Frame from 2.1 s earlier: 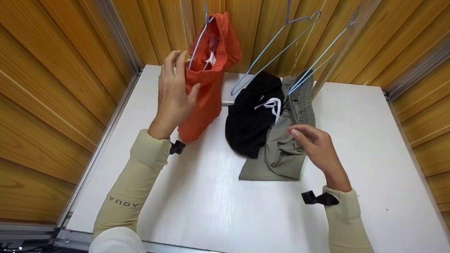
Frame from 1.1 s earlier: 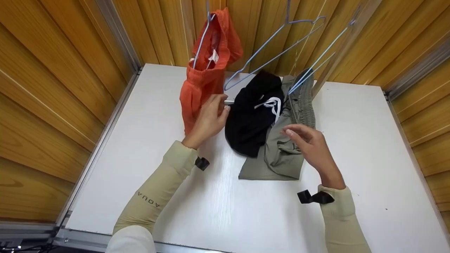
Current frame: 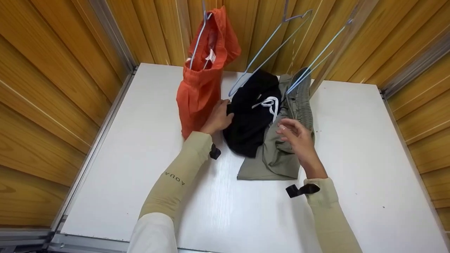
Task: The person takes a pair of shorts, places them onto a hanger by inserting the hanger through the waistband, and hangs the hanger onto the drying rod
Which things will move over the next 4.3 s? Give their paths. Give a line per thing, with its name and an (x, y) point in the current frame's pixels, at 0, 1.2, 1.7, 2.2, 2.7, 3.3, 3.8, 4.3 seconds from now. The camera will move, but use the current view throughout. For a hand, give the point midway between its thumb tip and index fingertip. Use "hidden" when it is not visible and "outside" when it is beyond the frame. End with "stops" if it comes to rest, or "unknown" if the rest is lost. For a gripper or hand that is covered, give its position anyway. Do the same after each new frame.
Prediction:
black shorts with white drawstring: (251, 114) (252, 115) (254, 116) (254, 117) (256, 120) (258, 123) (262, 125) (262, 125)
left hand: (235, 108) (249, 124) (265, 132) (275, 139) (280, 141) (273, 135) (266, 135) (262, 134)
right hand: (285, 126) (273, 130) (273, 129) (273, 131) (279, 128) (283, 126) (292, 123) (297, 122)

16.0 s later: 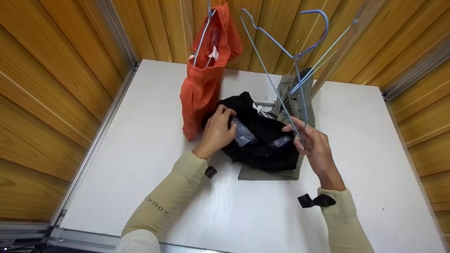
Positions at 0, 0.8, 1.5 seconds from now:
blue wire hanger: hidden (293, 87) (310, 101)

